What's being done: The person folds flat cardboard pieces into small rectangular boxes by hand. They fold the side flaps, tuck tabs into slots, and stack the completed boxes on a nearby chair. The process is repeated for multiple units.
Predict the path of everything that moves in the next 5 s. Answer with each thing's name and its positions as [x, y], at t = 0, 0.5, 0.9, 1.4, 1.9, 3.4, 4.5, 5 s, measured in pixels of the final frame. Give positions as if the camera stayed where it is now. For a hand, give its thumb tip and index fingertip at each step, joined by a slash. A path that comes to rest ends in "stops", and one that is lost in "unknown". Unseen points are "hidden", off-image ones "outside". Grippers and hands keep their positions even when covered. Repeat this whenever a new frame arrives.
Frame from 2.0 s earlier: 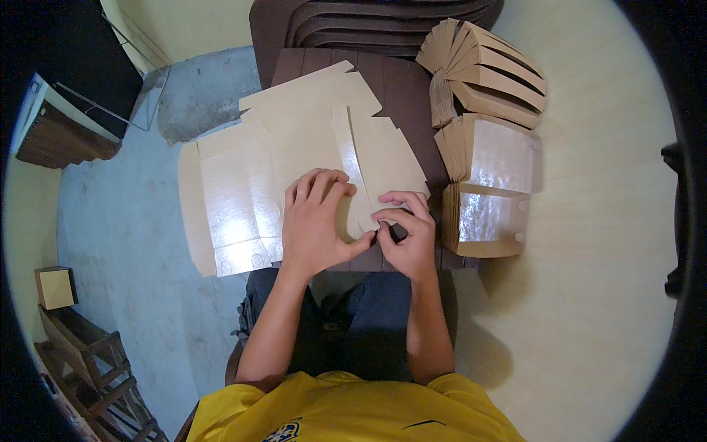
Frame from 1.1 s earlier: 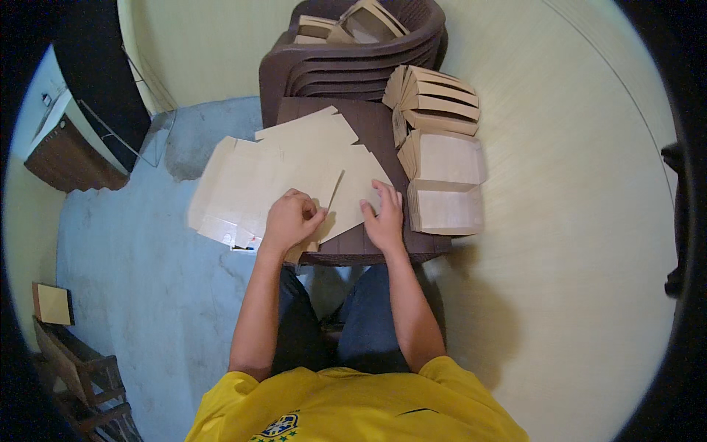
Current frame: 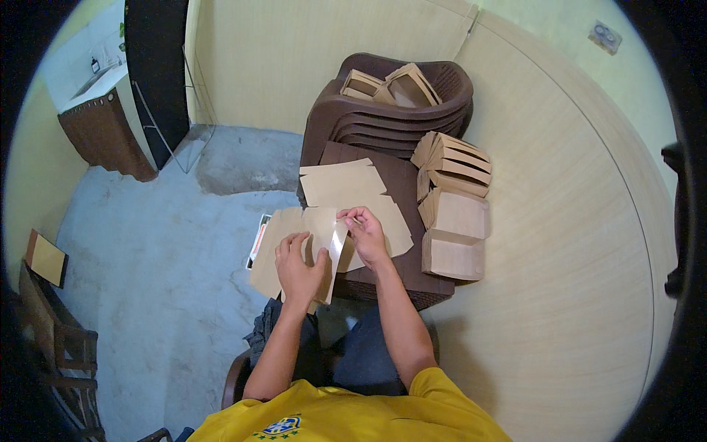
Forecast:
flat brown cardboard box blank: [296, 252] [319, 212] [320, 215] [321, 214] [320, 214] [335, 218] [330, 211] [333, 211]
left hand: [321, 251]/[307, 235] [358, 234]/[363, 219] [361, 240]/[360, 224] [368, 240]/[362, 226] [368, 244]/[364, 228] [359, 243]/[363, 228] [356, 235]/[356, 216] [358, 229]/[358, 207]
right hand: [343, 218]/[346, 215] [385, 230]/[392, 225] [381, 250]/[395, 231] [373, 264]/[397, 236] [372, 266]/[387, 237] [348, 260]/[371, 245] [350, 210]/[376, 205] [351, 218]/[368, 200]

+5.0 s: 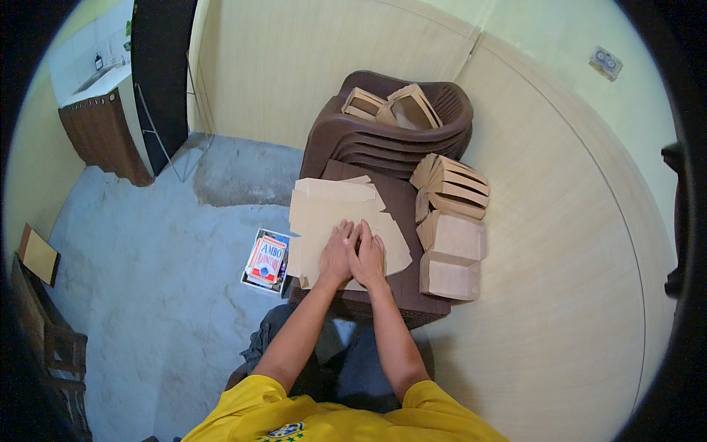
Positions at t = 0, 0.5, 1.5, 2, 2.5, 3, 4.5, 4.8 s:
flat brown cardboard box blank: [333, 230] [331, 229] [330, 252] [330, 253] [329, 258] [303, 234] [318, 225] [317, 225]
left hand: [357, 248]/[357, 226] [356, 250]/[356, 231] [352, 238]/[351, 218] [351, 227]/[350, 221] [350, 230]/[350, 224] [346, 238]/[348, 226] [352, 259]/[363, 253] [353, 260]/[364, 249]
right hand: [351, 237]/[367, 220] [364, 258]/[383, 232] [373, 221]/[379, 228] [372, 228]/[366, 230] [355, 221]/[369, 224] [379, 216]/[380, 209] [360, 290]/[360, 275] [360, 294]/[358, 280]

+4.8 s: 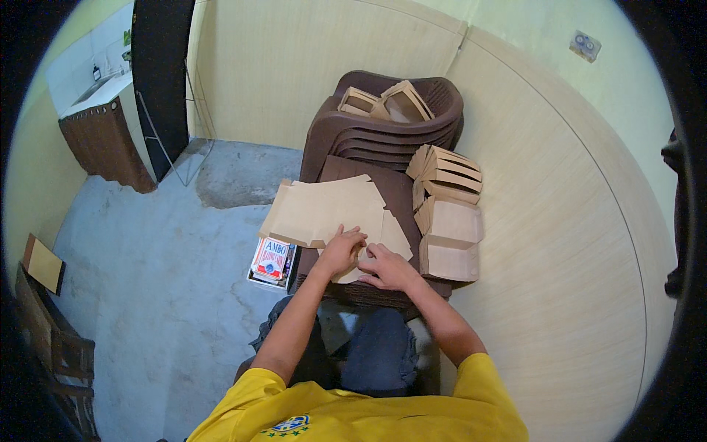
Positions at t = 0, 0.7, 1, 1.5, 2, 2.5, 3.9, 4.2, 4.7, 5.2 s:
flat brown cardboard box blank: [319, 217] [318, 216] [319, 218] [322, 216] [340, 222] stops
left hand: [355, 249]/[365, 238] [363, 255]/[363, 245] [362, 256]/[363, 243] [362, 238]/[353, 236] [363, 252]/[369, 243] [366, 251]/[363, 244] [364, 260]/[363, 246] [364, 258]/[363, 245] [373, 261]/[363, 234] [377, 265]/[365, 229]
right hand: [363, 280]/[361, 267] [364, 261]/[380, 240] [365, 262]/[380, 238] [389, 246]/[397, 235] [377, 261]/[392, 248] [362, 283]/[374, 257] [350, 287]/[379, 254] [354, 284]/[381, 253] [381, 228]/[392, 236] [387, 221]/[390, 231]

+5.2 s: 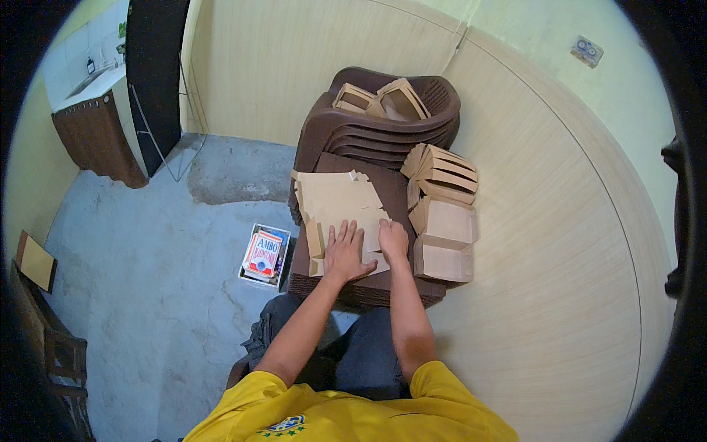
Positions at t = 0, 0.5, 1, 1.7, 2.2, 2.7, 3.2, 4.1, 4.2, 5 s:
flat brown cardboard box blank: [337, 220] [332, 218] [328, 217] [334, 237] [328, 238] stops
left hand: [371, 264]/[359, 227] [352, 244]/[351, 230] [350, 247]/[350, 232] [352, 245]/[351, 235] [351, 243]/[350, 226] [350, 245]/[351, 233] [351, 245]/[350, 233] [368, 245]/[350, 214] [368, 245]/[350, 214] [359, 244]/[350, 213]
right hand: [382, 220]/[384, 229] [357, 260]/[372, 241] [342, 249]/[368, 226] [381, 242]/[384, 235] [364, 229]/[357, 231] [349, 261]/[370, 242] [339, 256]/[362, 239] [366, 209]/[374, 219] [365, 209]/[372, 219] [343, 221]/[367, 204]

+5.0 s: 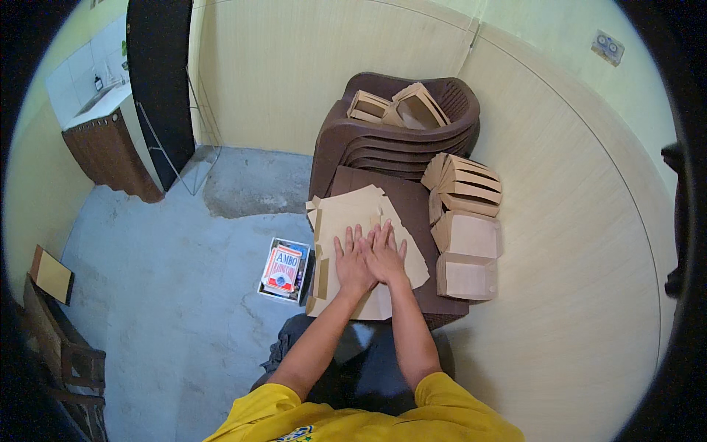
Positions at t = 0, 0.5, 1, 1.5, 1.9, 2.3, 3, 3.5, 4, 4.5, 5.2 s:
flat brown cardboard box blank: [347, 259] [345, 257] [347, 250] [348, 257] [345, 248] stops
left hand: [380, 261]/[369, 230] [381, 259]/[366, 228] [387, 275]/[381, 260] [377, 296]/[370, 292] [367, 283]/[368, 281] [369, 286]/[370, 284] [367, 289]/[371, 289] [374, 292]/[375, 283] [371, 285]/[370, 279] [349, 281]/[339, 272] [353, 287]/[356, 271]
right hand: [362, 239]/[387, 220] [370, 262]/[389, 240] [390, 286]/[399, 280] [387, 281]/[389, 279] [377, 284]/[387, 273] [380, 284]/[387, 279] [378, 285]/[383, 279] [378, 289]/[378, 285] [375, 292]/[378, 279] [390, 279]/[399, 266] [361, 300]/[365, 282]

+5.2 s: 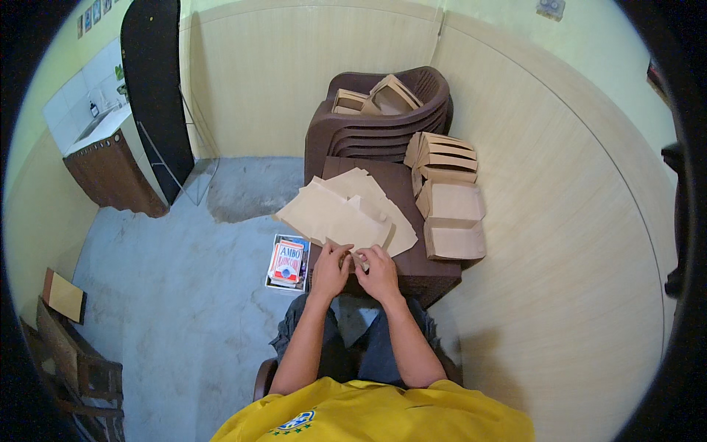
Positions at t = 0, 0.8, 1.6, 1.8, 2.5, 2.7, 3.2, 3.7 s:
flat brown cardboard box blank: [336, 222] [347, 224] [364, 210] [364, 210] [366, 213] [372, 219] [385, 236] [389, 242]
left hand: [348, 257]/[349, 242] [334, 267]/[320, 252] [352, 263]/[343, 247] [352, 264]/[344, 248] [358, 265]/[346, 252] [356, 266]/[346, 257] [357, 276]/[352, 273] [351, 282]/[348, 278]
right hand: [357, 268]/[358, 252] [357, 274]/[357, 270] [365, 265]/[365, 261] [365, 264]/[365, 262] [368, 265]/[368, 263] [367, 268]/[366, 265] [363, 278]/[362, 276] [356, 286]/[359, 283]

